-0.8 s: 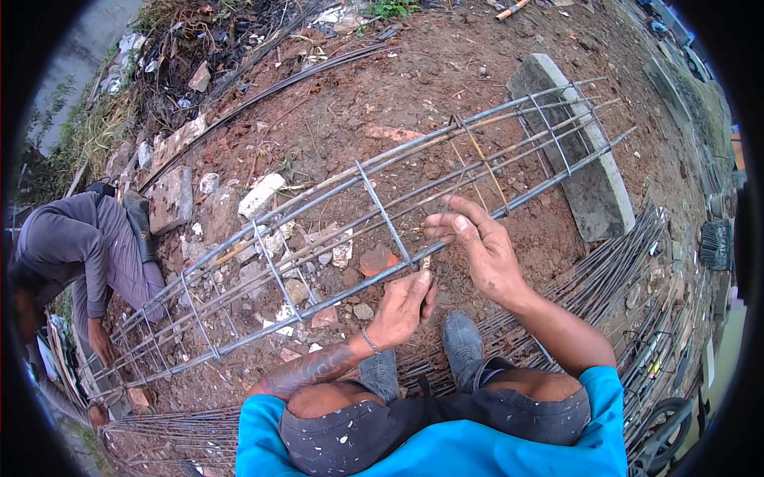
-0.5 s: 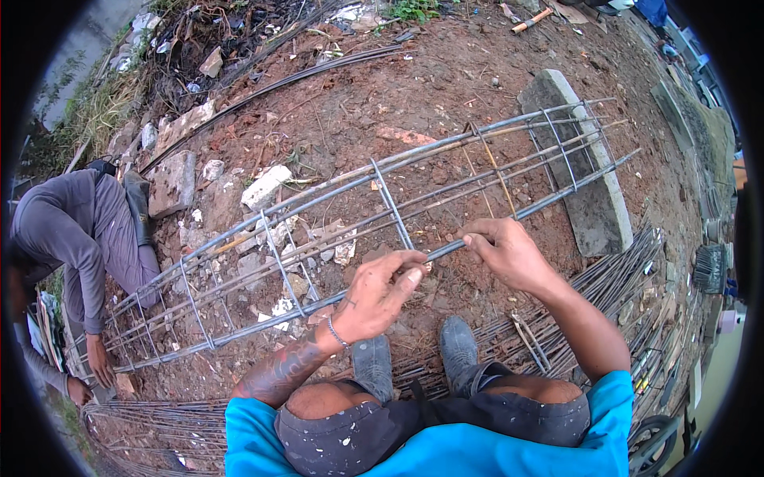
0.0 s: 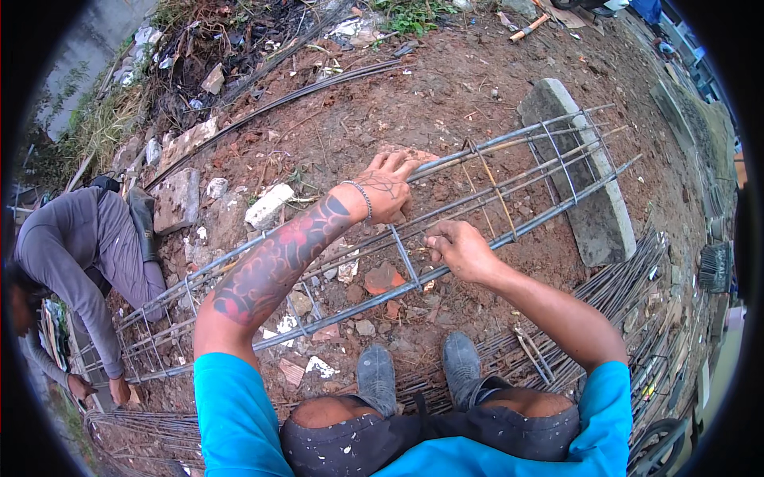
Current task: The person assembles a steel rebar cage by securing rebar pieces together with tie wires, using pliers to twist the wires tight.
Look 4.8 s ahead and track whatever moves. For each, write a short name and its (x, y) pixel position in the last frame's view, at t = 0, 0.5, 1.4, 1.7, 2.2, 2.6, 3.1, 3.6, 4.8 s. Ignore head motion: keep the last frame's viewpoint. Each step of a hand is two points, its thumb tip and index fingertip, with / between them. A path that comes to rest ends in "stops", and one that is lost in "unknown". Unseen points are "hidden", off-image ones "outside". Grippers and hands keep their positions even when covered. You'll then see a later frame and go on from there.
thin tie wire: hidden (405, 242) (385, 238) (388, 233) (387, 233) (382, 235) (390, 228) (392, 232) hidden
left hand: (393, 220)/(405, 214) (393, 212)/(391, 204) (378, 256)/(379, 246) (379, 227)/(388, 240) (388, 232)/(388, 241) (377, 229)/(372, 241) (390, 223)/(390, 232) (389, 234)/(384, 223) (394, 214)/(387, 211)
right hand: (432, 241)/(431, 243) (421, 241)/(421, 245) (395, 235)/(406, 243) (393, 235)/(401, 247) (392, 236)/(403, 247) (395, 231)/(407, 247) (395, 230)/(404, 241) (397, 233)/(407, 240) (384, 211)/(376, 201)

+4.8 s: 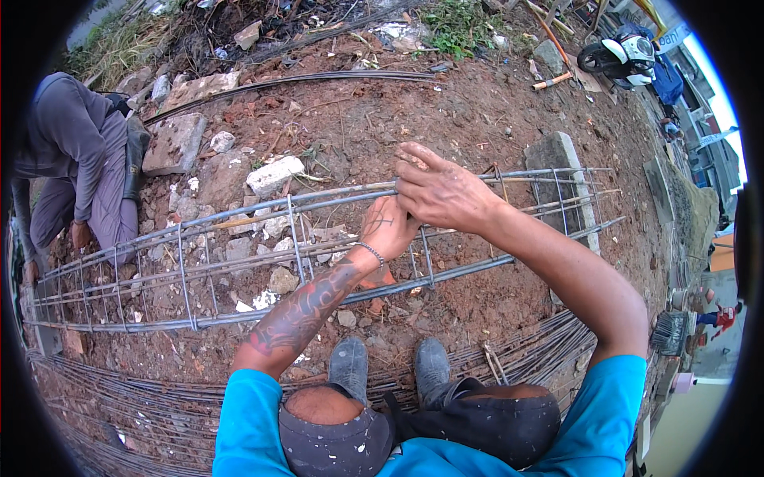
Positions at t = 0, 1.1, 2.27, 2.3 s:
steel tying pliers: (494, 366) (494, 366) (521, 260) (514, 255)
thin tie wire: hidden (414, 226) (433, 259) (433, 259)
left hand: (420, 213)/(412, 208) (412, 235)/(416, 226) (427, 259)/(410, 225) (428, 260)/(412, 224)
right hand: (421, 207)/(416, 195) (424, 225)/(419, 217) (548, 289)/(543, 283) (543, 280)/(539, 274)

